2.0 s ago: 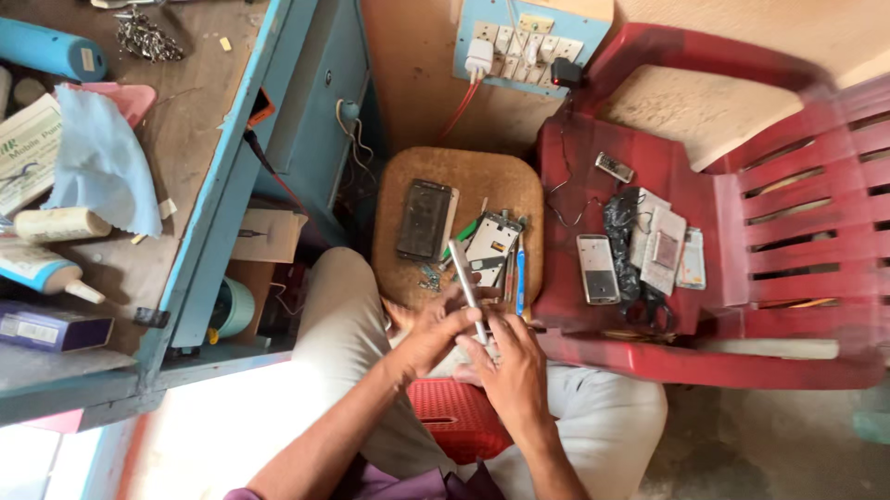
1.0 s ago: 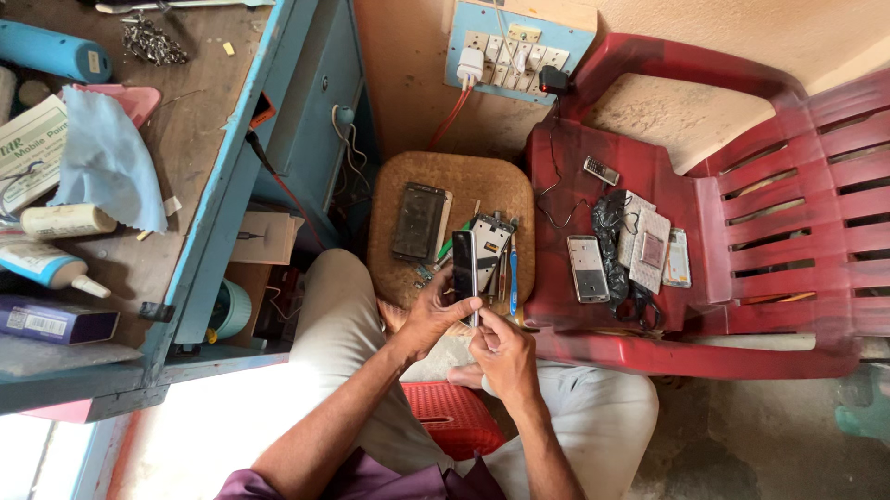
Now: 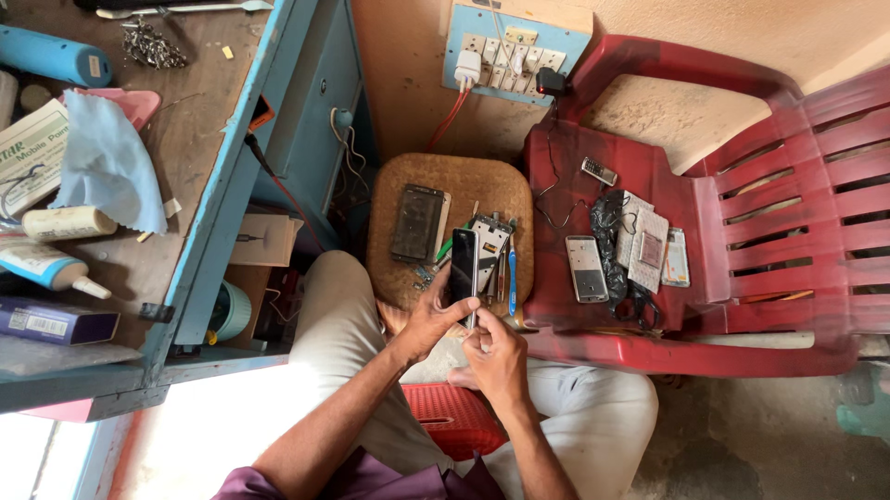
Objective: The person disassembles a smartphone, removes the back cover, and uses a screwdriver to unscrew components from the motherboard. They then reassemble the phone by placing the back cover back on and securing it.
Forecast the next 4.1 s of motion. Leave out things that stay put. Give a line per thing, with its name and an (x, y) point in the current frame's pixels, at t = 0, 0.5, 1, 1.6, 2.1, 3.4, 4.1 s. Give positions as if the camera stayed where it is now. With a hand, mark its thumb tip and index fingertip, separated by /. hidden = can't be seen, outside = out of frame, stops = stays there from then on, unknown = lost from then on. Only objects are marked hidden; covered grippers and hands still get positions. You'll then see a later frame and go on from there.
smartphone body with black screen and orange flex cable: (463, 274) (468, 276) (480, 291) (484, 290) (485, 294) (446, 294) (448, 292)
left hand: (475, 303)/(464, 261) (479, 308)/(465, 254) (473, 332)/(468, 263) (476, 329)/(477, 261) (476, 334)/(479, 267) (444, 277)/(429, 253) (453, 281)/(437, 248)
right hand: (473, 335)/(476, 312) (472, 338)/(477, 331) (508, 303)/(508, 280) (514, 299)/(514, 271) (519, 306)/(513, 279) (473, 338)/(473, 311) (475, 339)/(475, 307)

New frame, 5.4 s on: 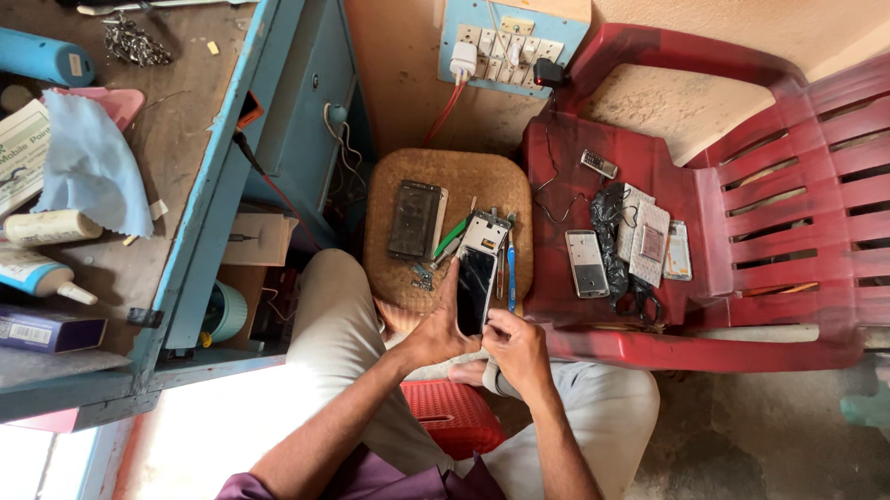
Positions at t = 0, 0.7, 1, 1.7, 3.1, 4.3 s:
smartphone body with black screen and orange flex cable: (474, 290) (482, 299) (484, 301) (487, 307) (479, 311) hidden
left hand: (480, 340)/(449, 257) (478, 349)/(459, 263) (479, 354)/(462, 266) (477, 359)/(466, 270) (431, 332)/(489, 279) (429, 284)/(458, 261)
right hand: (486, 329)/(485, 315) (491, 326)/(488, 311) (490, 328)/(484, 309) (500, 318)/(512, 275) (512, 333)/(497, 321) (510, 280)/(504, 268)

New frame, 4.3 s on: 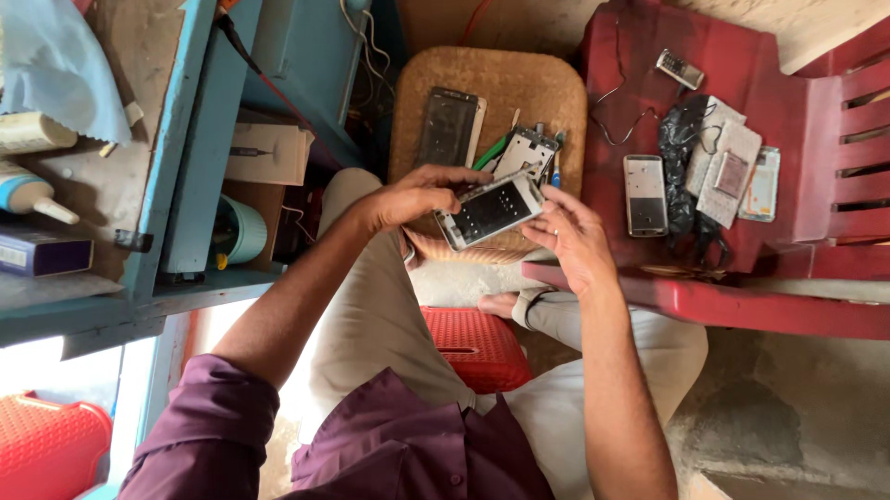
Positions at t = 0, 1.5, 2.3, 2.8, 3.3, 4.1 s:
white phone back cover with black inner panel: (489, 211) (521, 168) (483, 168) (383, 149) stops
small black motherboard cover: (505, 183) (505, 183) (505, 183) (505, 183) (503, 165) hidden
left hand: (453, 208)/(489, 182) (406, 132)/(412, 116) (473, 177)/(478, 167) (374, 154)/(378, 143) stops
right hand: (547, 207)/(541, 192) (537, 202)/(556, 172) (491, 211)/(530, 178) (509, 197)/(508, 176) (503, 176)/(512, 158) (462, 148)/(475, 156)

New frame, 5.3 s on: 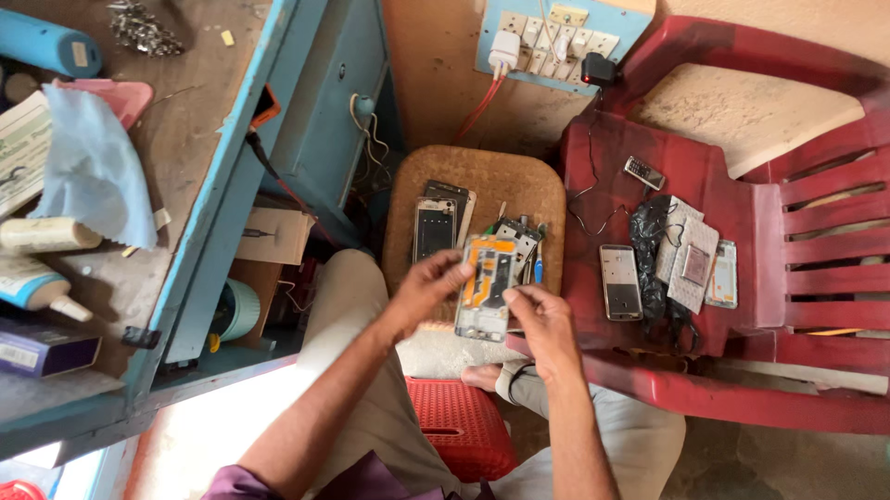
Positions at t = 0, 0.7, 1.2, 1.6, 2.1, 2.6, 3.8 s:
smartphone body with black screen and orange flex cable: (485, 289) (476, 314) (487, 322) (487, 324) (477, 332) (472, 339) (539, 265)
small black motherboard cover: hidden (534, 296) (498, 280) (494, 281) (488, 289) (482, 296) hidden
left hand: (465, 270)/(472, 262) (464, 295)/(478, 285) (473, 310)/(488, 292) (473, 309)/(488, 291) (468, 293)/(479, 299) (470, 298)/(476, 304) (421, 260)/(428, 255)
right hand: (507, 296)/(503, 294) (547, 288)/(551, 274) (514, 290)/(519, 268) (505, 295)/(514, 274) (497, 300)/(504, 277) (497, 305)/(492, 300) (527, 306)/(530, 280)

